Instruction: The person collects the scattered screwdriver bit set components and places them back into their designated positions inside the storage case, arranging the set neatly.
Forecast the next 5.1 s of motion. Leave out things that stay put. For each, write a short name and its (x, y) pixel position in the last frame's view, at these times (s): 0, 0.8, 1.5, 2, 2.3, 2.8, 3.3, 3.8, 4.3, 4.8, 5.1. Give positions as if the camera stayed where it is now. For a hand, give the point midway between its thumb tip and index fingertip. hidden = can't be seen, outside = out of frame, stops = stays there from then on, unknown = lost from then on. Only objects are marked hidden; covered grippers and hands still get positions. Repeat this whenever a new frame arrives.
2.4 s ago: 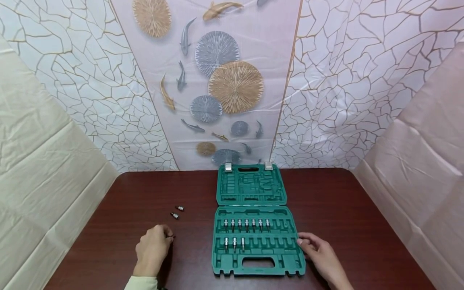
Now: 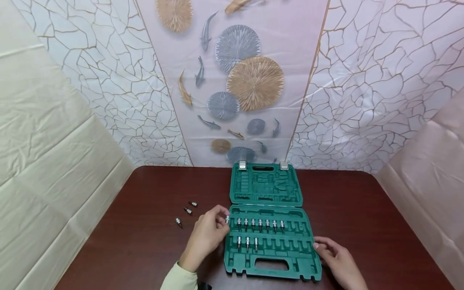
silver and black socket bit: (227, 220) (252, 228) (265, 242) (265, 240) (265, 240) (265, 244) stops
left hand: (232, 221) (259, 229) (268, 238) (271, 241) (272, 240) (272, 241) (270, 241) (268, 238) (262, 228) (201, 209) (185, 215)

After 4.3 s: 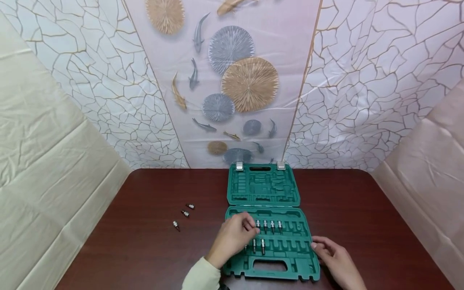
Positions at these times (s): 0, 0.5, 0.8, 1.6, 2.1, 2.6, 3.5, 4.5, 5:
silver and black socket bit: (176, 225) hidden hidden (178, 222) (191, 219) (203, 221) (220, 223) (243, 230) (255, 233)
left hand: (260, 230) (198, 212) (182, 218) (186, 222) (197, 220) (209, 223) (226, 223) (248, 229) (261, 232)

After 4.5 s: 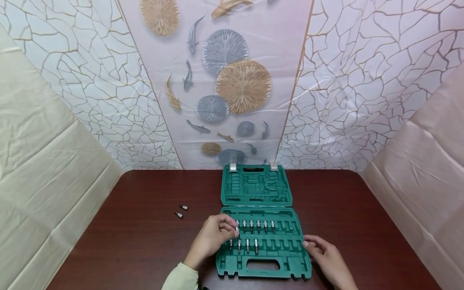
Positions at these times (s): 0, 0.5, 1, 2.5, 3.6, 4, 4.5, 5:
silver and black socket bit: (237, 230) (249, 233) (260, 235) (265, 245) stops
left hand: (242, 229) (254, 232) (266, 235) (272, 244) (270, 247) (250, 235) (219, 222) (203, 212)

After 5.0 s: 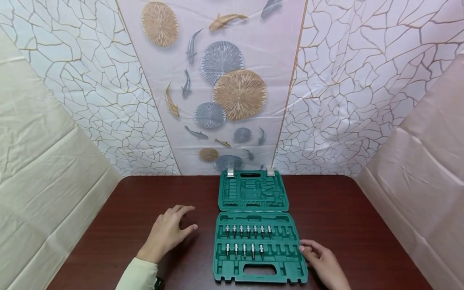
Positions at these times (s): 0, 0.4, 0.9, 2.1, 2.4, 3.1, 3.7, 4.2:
silver and black socket bit: (177, 220) (177, 220) (177, 219) (179, 224) (180, 225) (195, 225) (206, 224) (220, 228)
left hand: (201, 216) (188, 219) (184, 220) (186, 223) (187, 226) (201, 226) (212, 225) (226, 226)

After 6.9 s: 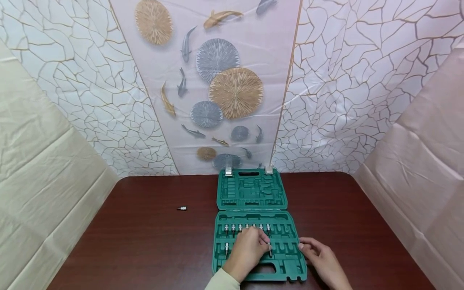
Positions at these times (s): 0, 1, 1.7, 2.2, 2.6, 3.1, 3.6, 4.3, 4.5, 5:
left hand: (275, 245) (275, 246) (272, 244) (264, 229) (239, 208) (215, 202) (192, 201) (193, 209) (193, 211) (190, 213)

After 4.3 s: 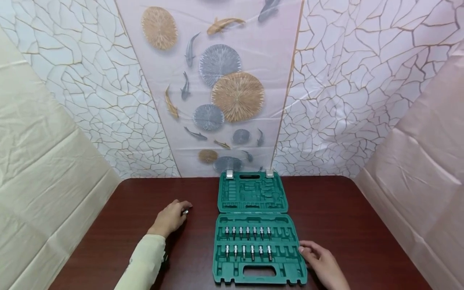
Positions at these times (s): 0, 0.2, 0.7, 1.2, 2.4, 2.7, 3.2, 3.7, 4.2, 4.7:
silver and black socket bit: (186, 212) (185, 213) (184, 214) (185, 215) (206, 215) (215, 215) (234, 219) (244, 220) (259, 220) (268, 224)
left hand: (194, 211) (194, 212) (191, 214) (192, 215) (213, 214) (221, 214) (240, 217) (249, 219) (264, 220) (274, 225)

